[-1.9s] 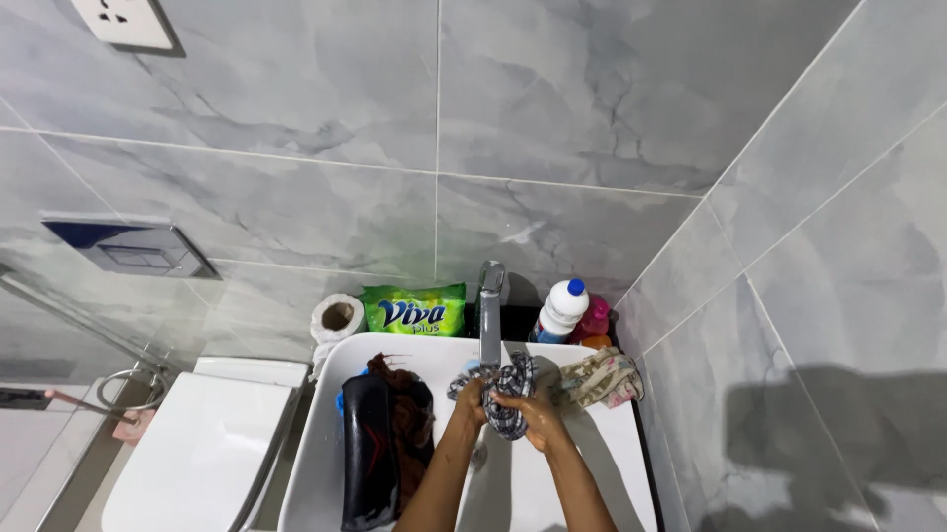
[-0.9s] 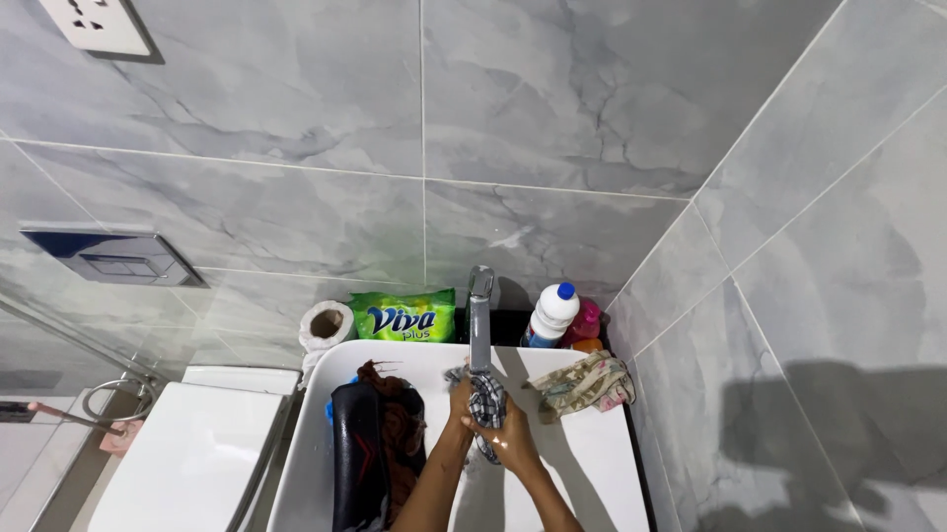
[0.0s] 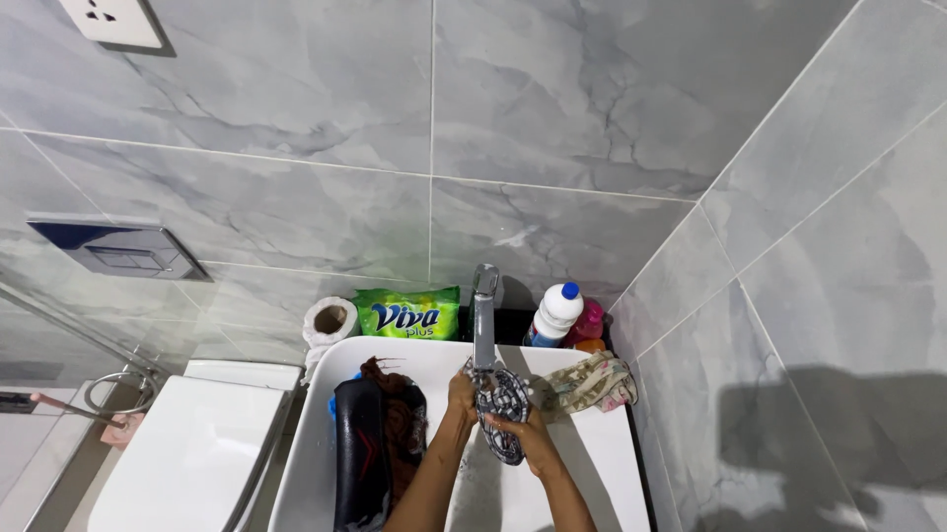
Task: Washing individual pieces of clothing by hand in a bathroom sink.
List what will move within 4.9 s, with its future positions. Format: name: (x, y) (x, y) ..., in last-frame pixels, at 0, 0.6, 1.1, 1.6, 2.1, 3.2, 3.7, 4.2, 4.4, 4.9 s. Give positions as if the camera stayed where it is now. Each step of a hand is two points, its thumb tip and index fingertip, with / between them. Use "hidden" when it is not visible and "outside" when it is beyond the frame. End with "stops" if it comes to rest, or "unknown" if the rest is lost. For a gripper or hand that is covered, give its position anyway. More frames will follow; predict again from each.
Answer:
black and white plaid garment: (502, 408) (501, 407) (426, 373) (417, 385) (476, 388) (470, 396) (478, 407) (492, 434) (483, 425) (477, 433)
left hand: (473, 368)/(481, 358) (433, 357)/(460, 368) (328, 360)/(351, 360) (336, 366)/(340, 362) (444, 375)/(468, 398) (487, 407)/(488, 408) (474, 421)/(494, 419) (501, 459)/(503, 459) (494, 461)/(486, 439) (498, 442)/(473, 436)
right hand: (489, 418)/(492, 397) (497, 406)/(508, 387) (491, 379)/(487, 374) (481, 373)/(482, 372) (521, 354)/(505, 344) (473, 359)/(462, 355) (512, 393)/(473, 367) (489, 404)/(483, 393) (475, 401)/(480, 402) (463, 401)/(481, 406)

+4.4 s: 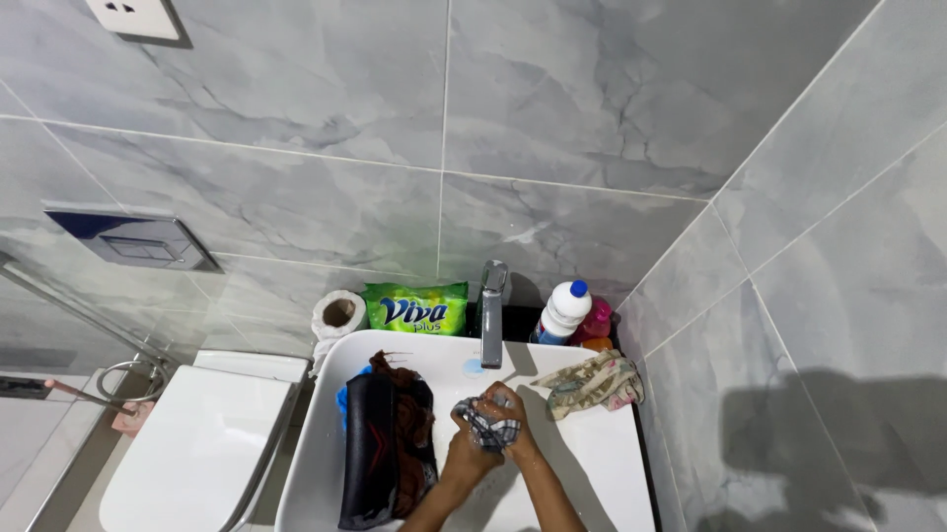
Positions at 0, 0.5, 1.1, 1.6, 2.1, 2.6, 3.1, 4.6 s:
black and white plaid garment: (490, 424) (484, 432) (494, 434) (501, 443) (490, 444) (481, 419) (490, 411) (478, 377)
left hand: (501, 461)/(493, 439) (505, 442)/(480, 435) (483, 422)/(516, 456) (477, 447)/(524, 449) (505, 459)/(503, 454) (505, 438)/(492, 417) (502, 428)/(475, 397) (464, 386)/(451, 364)
right hand: (483, 400)/(487, 401) (470, 400)/(488, 406) (523, 423)/(496, 384) (526, 414)/(516, 400) (468, 418)/(493, 410) (468, 408)/(479, 409) (482, 394)/(486, 398) (495, 369)/(490, 362)

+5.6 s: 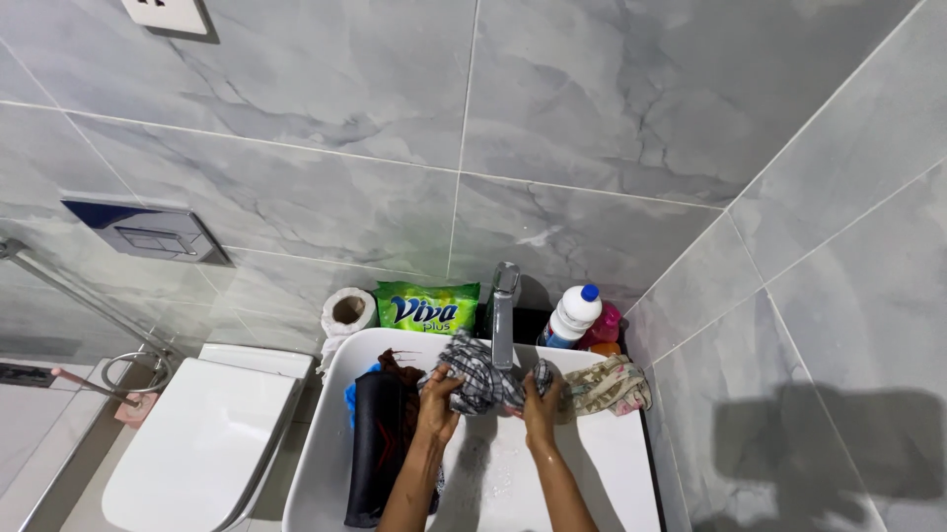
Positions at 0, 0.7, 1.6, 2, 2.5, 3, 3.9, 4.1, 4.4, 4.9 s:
black and white plaid garment: (485, 378) (481, 386) (469, 390) (481, 391) (544, 396) (558, 388) (546, 382) (503, 383) (486, 373) (488, 392)
left hand: (459, 379)/(453, 363) (441, 374)/(436, 350) (354, 349)/(340, 330) (344, 367)/(343, 346) (509, 442)/(491, 382) (435, 401)/(428, 400) (483, 372)/(488, 360) (466, 349)/(482, 337) (457, 349)/(471, 333) (461, 406)/(460, 364)
right hand: (530, 373)/(548, 368) (513, 376)/(518, 363) (560, 381)/(563, 362) (582, 361)/(580, 354) (619, 362)/(603, 353) (662, 361)/(669, 347) (610, 375)/(612, 360) (520, 410)/(562, 362) (467, 399)/(519, 349) (508, 376)/(512, 346)

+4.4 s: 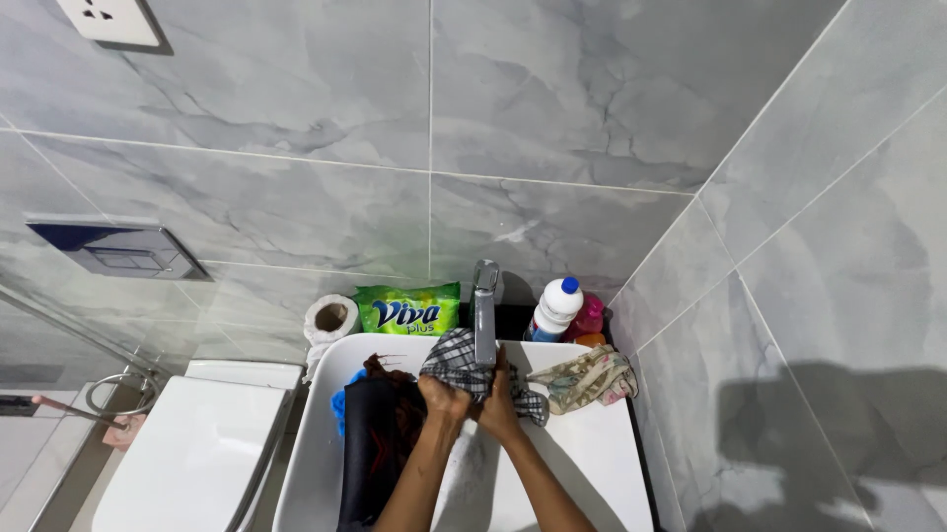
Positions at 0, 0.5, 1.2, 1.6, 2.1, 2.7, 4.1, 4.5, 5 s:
black and white plaid garment: (471, 372) (475, 391) (466, 410) (463, 417) (472, 421) (476, 400) (471, 437) (469, 467) (477, 446)
left hand: (440, 350)/(454, 333) (449, 407)/(446, 365) (484, 412)/(484, 395) (461, 403)/(484, 413) (494, 412)/(495, 405) (487, 404)/(472, 396) (474, 414)/(493, 417) (480, 446)/(506, 462) (497, 432)/(461, 393)
right hand: (453, 399)/(502, 346) (493, 374)/(496, 344) (477, 381)/(477, 362) (487, 381)/(477, 352) (459, 378)/(461, 364) (471, 364)/(487, 358) (512, 380)/(503, 383) (499, 415)/(485, 398) (467, 395)/(458, 387)

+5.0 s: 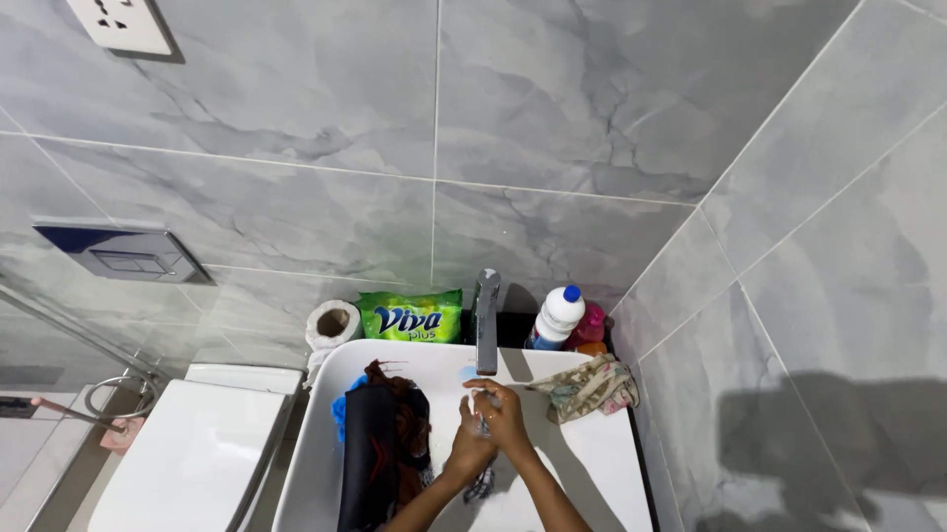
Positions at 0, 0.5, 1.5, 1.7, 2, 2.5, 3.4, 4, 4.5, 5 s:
black and white plaid garment: (481, 448) (482, 434) (470, 434) (480, 455) (485, 465) (476, 467) (482, 470) (489, 469) (487, 449) (485, 430)
left hand: (501, 435)/(465, 396) (504, 439)/(466, 393) (492, 432)/(459, 403) (496, 471)/(478, 427) (489, 487)/(489, 434) (462, 430)/(471, 432) (480, 438)/(516, 468) (466, 454)/(524, 454) (505, 467)/(490, 433) (497, 442)/(472, 416)
right hand: (472, 397)/(463, 389) (480, 400)/(484, 389) (505, 407)/(469, 396) (501, 410)/(482, 399) (493, 407)/(481, 408) (494, 385)/(506, 413) (534, 430)/(492, 426) (519, 434)/(519, 417) (459, 409)/(480, 427) (469, 394)/(474, 419)

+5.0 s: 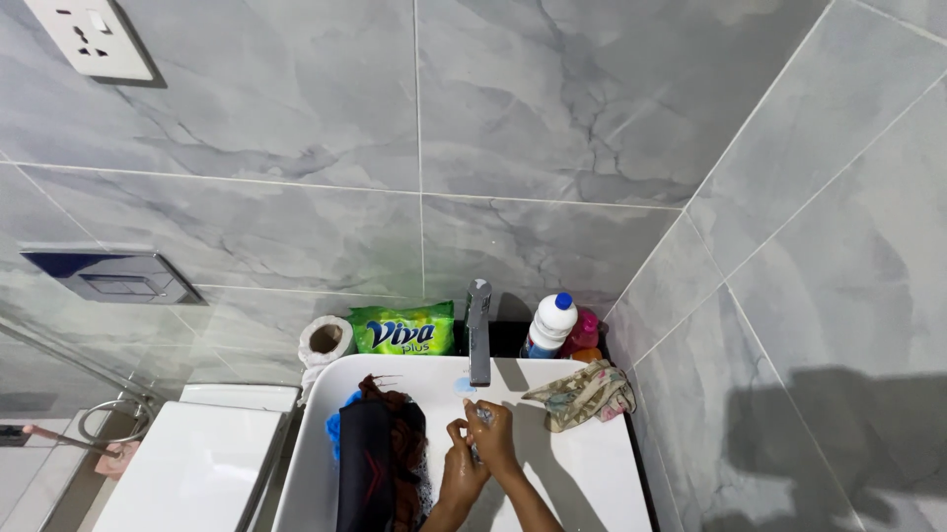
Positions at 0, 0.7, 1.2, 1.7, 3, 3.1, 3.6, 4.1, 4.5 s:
black and white plaid garment: (479, 439) (471, 438) (492, 445) (529, 486) (492, 436) (492, 432) (495, 434) (497, 433) (509, 424)
left hand: (492, 450)/(467, 425) (486, 456)/(476, 467) (478, 405)/(516, 454) (521, 499)/(534, 491) (506, 448)/(494, 432) (506, 445)/(493, 426) (503, 444)/(479, 410) (504, 445)/(480, 409) (515, 449)/(496, 415)
right hand: (462, 403)/(468, 428) (456, 422)/(470, 408) (546, 418)/(487, 400) (560, 402)/(517, 419) (496, 380)/(489, 369) (498, 378)/(493, 368) (508, 376)/(503, 369) (518, 379)/(512, 374) (523, 370)/(519, 372)

